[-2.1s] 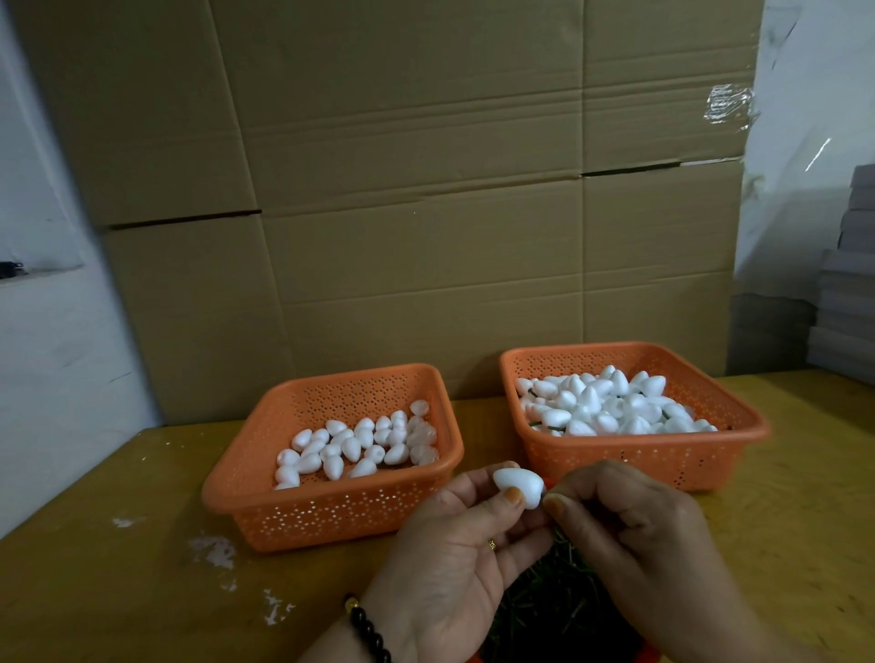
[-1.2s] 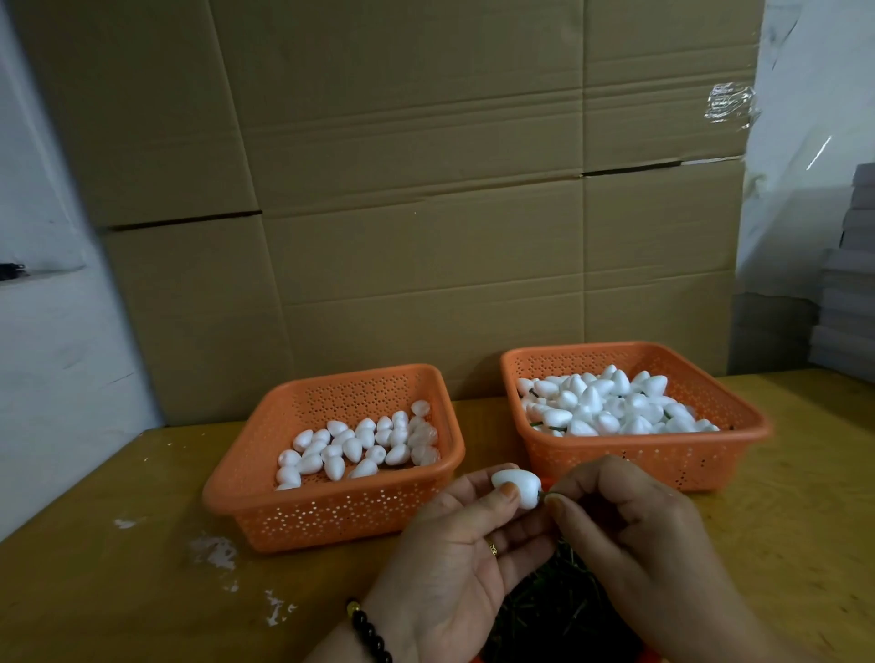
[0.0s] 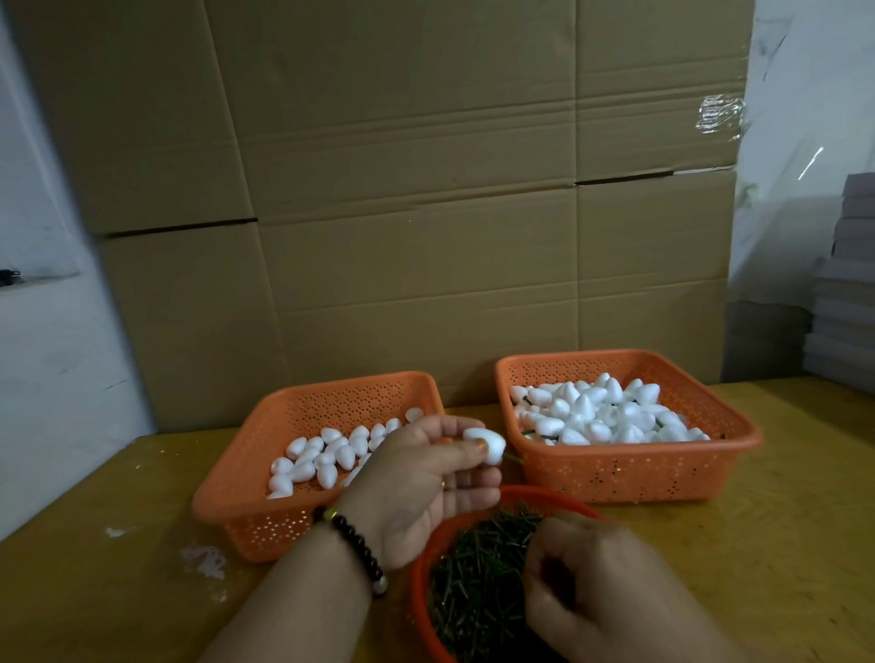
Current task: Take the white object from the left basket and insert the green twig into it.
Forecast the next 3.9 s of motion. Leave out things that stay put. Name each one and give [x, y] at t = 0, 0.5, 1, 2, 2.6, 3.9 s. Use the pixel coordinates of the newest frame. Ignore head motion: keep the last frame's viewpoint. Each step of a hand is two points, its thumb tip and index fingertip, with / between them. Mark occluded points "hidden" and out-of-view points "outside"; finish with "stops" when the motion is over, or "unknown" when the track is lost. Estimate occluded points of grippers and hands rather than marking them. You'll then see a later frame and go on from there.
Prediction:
left hand: [488, 453]/[492, 436] [574, 391]/[563, 387] [491, 380]/[496, 393] [364, 468]/[384, 457] [463, 464]/[477, 407] [481, 463]/[488, 400]
right hand: [530, 591]/[524, 574] [517, 623]/[513, 627] [486, 604]/[487, 561] [484, 605]/[484, 556] [482, 607]/[483, 562] [481, 609]/[482, 564]

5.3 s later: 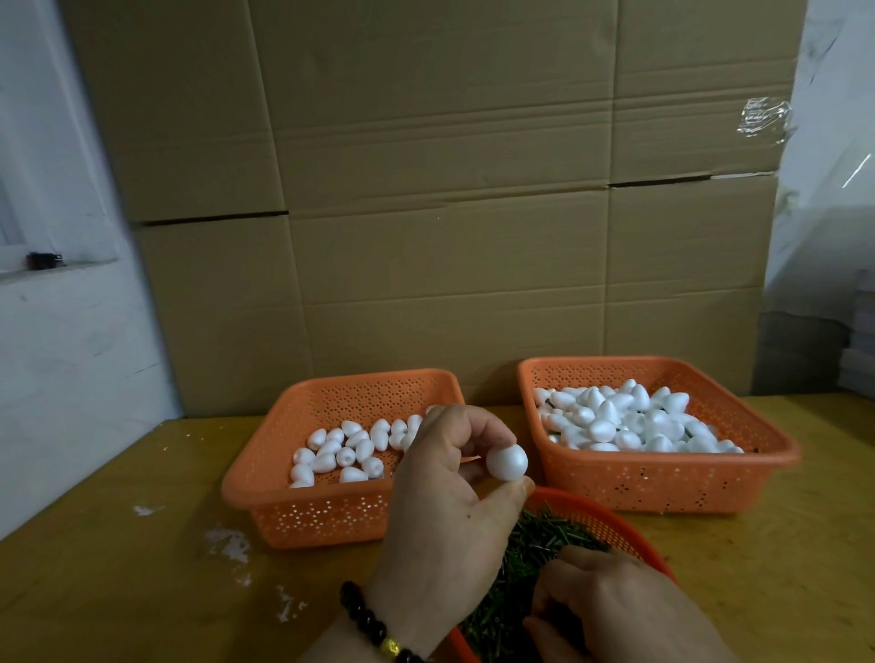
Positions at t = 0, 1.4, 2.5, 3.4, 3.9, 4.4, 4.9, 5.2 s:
white foam bud: [507, 462] [503, 441] [493, 455] [517, 471] [524, 478] [530, 482] [535, 488] [538, 488]
green twig: hidden hidden hidden [566, 475] [563, 485] [566, 491] [567, 496] [569, 497]
left hand: [535, 484]/[529, 441] [499, 431]/[513, 416] [501, 449]/[517, 436] [527, 479]/[530, 455] [540, 491]/[536, 458] [549, 504]/[544, 465] [558, 514]/[551, 471] [559, 514]/[552, 473]
right hand: [506, 609]/[509, 566] [510, 611]/[509, 567] [516, 594]/[512, 601] [586, 504]/[562, 479] [585, 507]/[572, 490] [582, 508]/[573, 493] stops

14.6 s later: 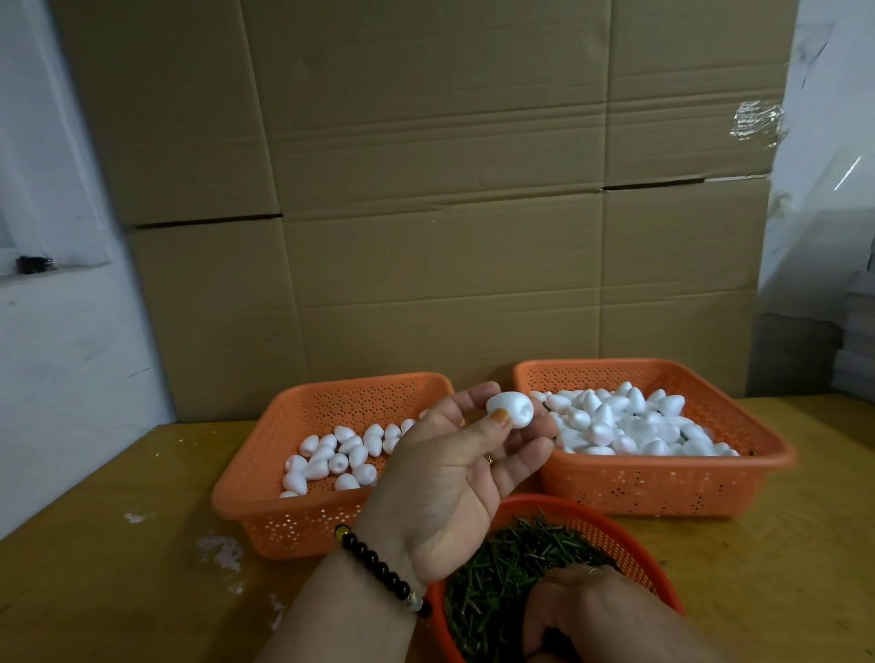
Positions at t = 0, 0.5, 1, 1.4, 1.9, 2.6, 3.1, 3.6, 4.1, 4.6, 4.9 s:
white foam bud: hidden [498, 412] [520, 451] [527, 460] [539, 472] [550, 478] [550, 477] [549, 472] [543, 467] [523, 430] [520, 426]
green twig: hidden hidden [563, 488] [570, 477] [572, 487] [576, 494] [578, 492] [581, 487] [577, 479] [537, 463] [531, 457]

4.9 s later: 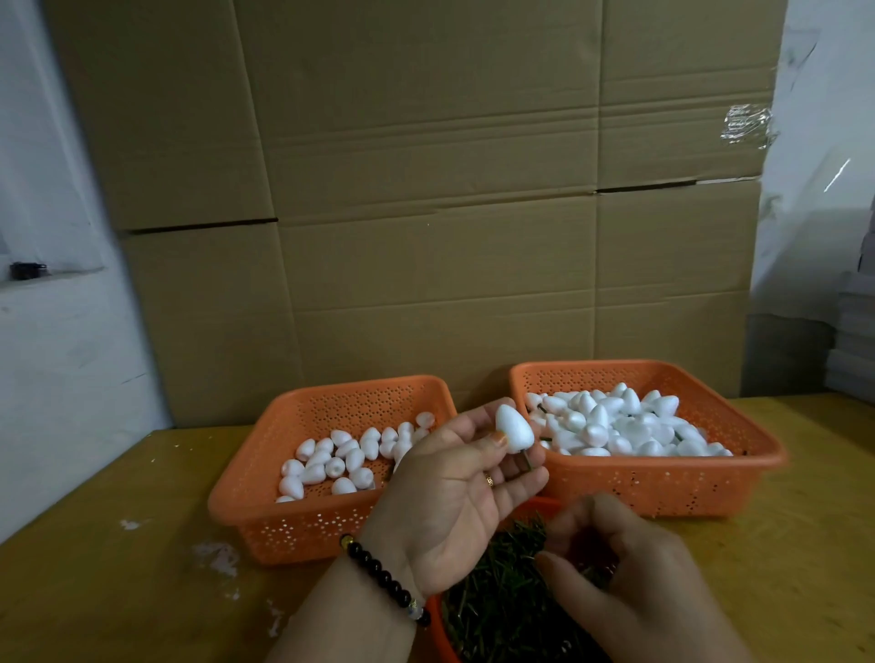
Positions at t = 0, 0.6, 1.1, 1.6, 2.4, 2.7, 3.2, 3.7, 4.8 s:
white foam bud: [514, 428] [510, 437] [544, 418] [568, 386] hidden hidden hidden hidden hidden
green twig: [525, 459] [519, 464] [550, 416] [570, 384] hidden hidden hidden hidden hidden
left hand: [517, 442]/[529, 404] [525, 447]/[531, 438] [558, 410]/[558, 418] [543, 354]/[549, 371] [380, 477]/[370, 450] [377, 471]/[365, 458] [391, 476]/[384, 457] unknown
right hand: [537, 577]/[549, 555] [491, 632]/[491, 572] [489, 631]/[485, 578] [495, 625]/[474, 585] [485, 638]/[477, 583] [483, 631]/[480, 582] [481, 630]/[473, 584] unknown

